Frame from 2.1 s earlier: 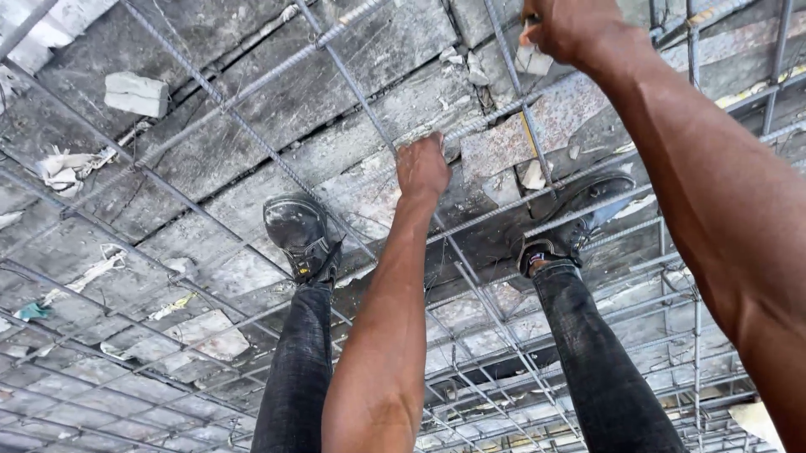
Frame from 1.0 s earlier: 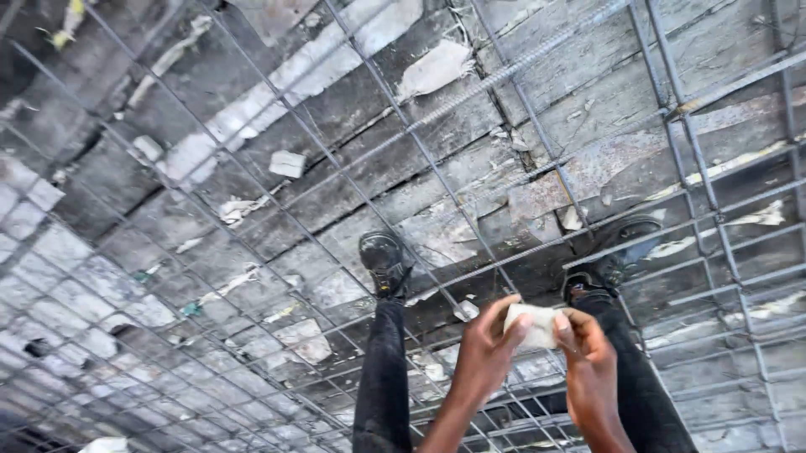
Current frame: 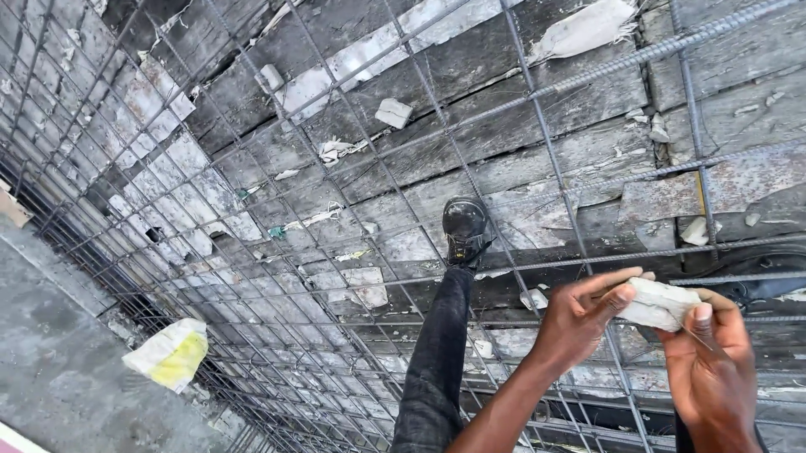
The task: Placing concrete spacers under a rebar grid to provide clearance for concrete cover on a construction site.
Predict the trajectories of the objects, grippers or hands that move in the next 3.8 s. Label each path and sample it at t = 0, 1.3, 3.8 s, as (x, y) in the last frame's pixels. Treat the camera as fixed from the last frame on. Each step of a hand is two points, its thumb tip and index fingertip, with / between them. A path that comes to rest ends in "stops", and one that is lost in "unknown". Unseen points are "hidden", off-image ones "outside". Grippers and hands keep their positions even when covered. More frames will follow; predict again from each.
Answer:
pale concrete spacer block with tie wire: (657, 305) (727, 114) (675, 144)
left hand: (631, 294)/(639, 272) (630, 196)/(609, 186) (592, 187)/(588, 184)
right hand: (700, 308)/(697, 294) (731, 103)/(739, 82) (703, 132)/(699, 121)

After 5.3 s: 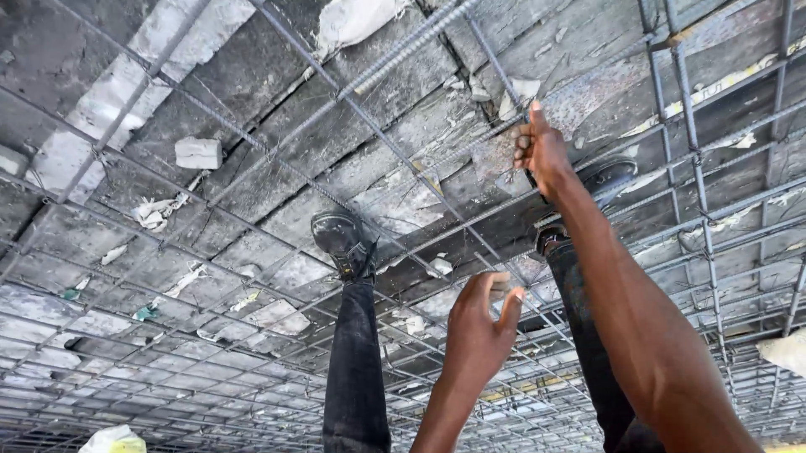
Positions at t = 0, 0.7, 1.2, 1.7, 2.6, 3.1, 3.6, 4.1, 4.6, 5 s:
pale concrete spacer block with tie wire: (518, 98) (505, 88) (500, 88) (502, 91) (506, 98) stops
left hand: (518, 295)/(507, 281) (459, 161)/(447, 128) (445, 141)/(447, 135) (443, 129)/(460, 135) (510, 341)/(492, 317) (508, 322)/(498, 301) (506, 317)/(500, 300) (502, 313)/(495, 298) (503, 309)/(496, 296) (501, 305)/(493, 289)
right hand: (541, 105)/(517, 135) (495, 127)/(518, 70) (490, 103)/(502, 35) (491, 91)/(511, 64) (512, 117)/(506, 102) (510, 106)/(512, 105) (524, 98)/(530, 103) (530, 113)/(517, 128) (525, 110)/(528, 118) (527, 105)/(528, 108)

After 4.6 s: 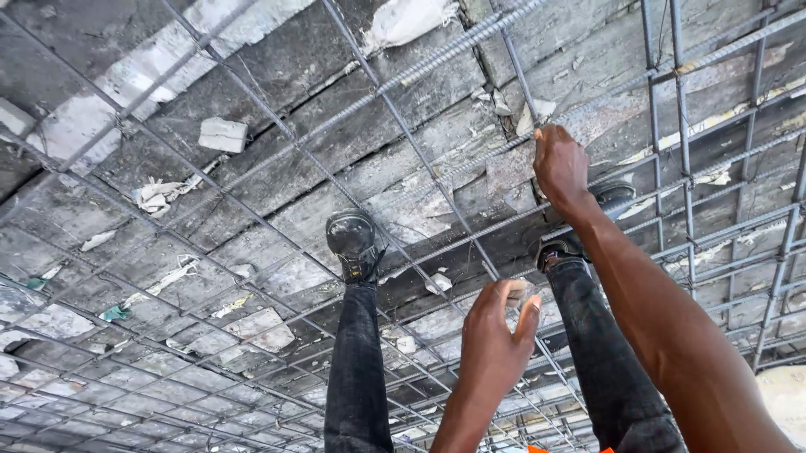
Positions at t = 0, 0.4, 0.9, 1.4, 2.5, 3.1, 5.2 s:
left hand: (536, 307)/(526, 296) (536, 301)/(525, 288) (531, 299)/(525, 287) (514, 284)/(509, 273) (497, 278)/(489, 262) (499, 286)/(490, 266) outside
right hand: (543, 133)/(543, 141) (544, 129)/(543, 133) (545, 126)/(535, 145) (539, 144)/(538, 134) (547, 131)/(554, 154) (542, 131)/(551, 156) unknown

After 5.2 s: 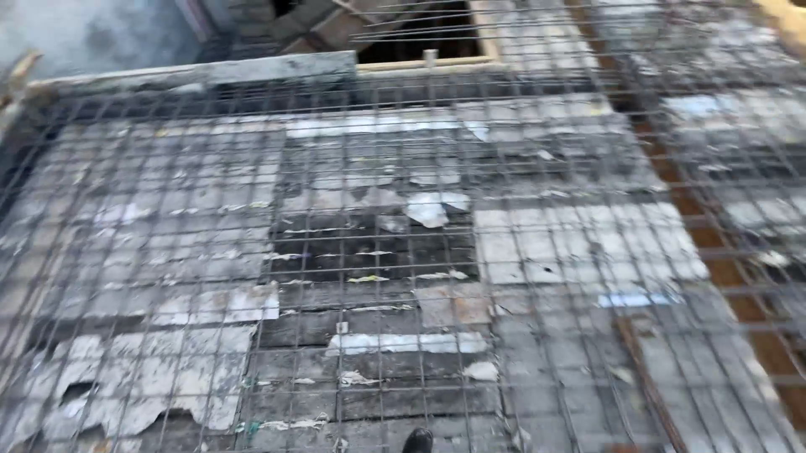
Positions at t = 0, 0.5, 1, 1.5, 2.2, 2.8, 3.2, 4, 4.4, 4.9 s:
grey concrete spacer block with tie wire: hidden (568, 418) outside (643, 447) (665, 445) (676, 426) (681, 432) (656, 449) (652, 451) (661, 449)
left hand: (310, 436)/(295, 431) (575, 428)/(556, 403) outside outside/(625, 427) (655, 444)/(638, 425) (666, 440)/(656, 415) outside/(660, 405) (666, 440)/(641, 420) (632, 412)/(635, 435) (617, 411)/(635, 426)
right hand: (597, 417)/(595, 409) outside outside (651, 439)/(655, 420) (691, 449)/(690, 447) outside outside outside outside outside

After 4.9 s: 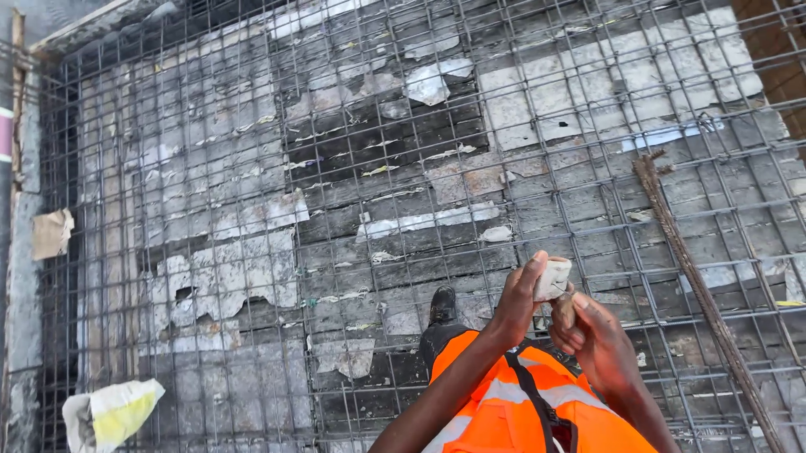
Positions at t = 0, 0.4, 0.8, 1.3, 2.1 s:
grey concrete spacer block with tie wire: (552, 278) (567, 282) (565, 262) (604, 259) (582, 318)
left hand: (542, 256)/(567, 266) (558, 260)/(581, 264) (575, 267)/(580, 245) (610, 279)/(612, 244) (566, 286)/(601, 300)
right hand: (576, 297)/(566, 328) (598, 302)/(598, 335) (591, 301)/(604, 336) (646, 320)/(602, 337) (623, 315)/(613, 328)

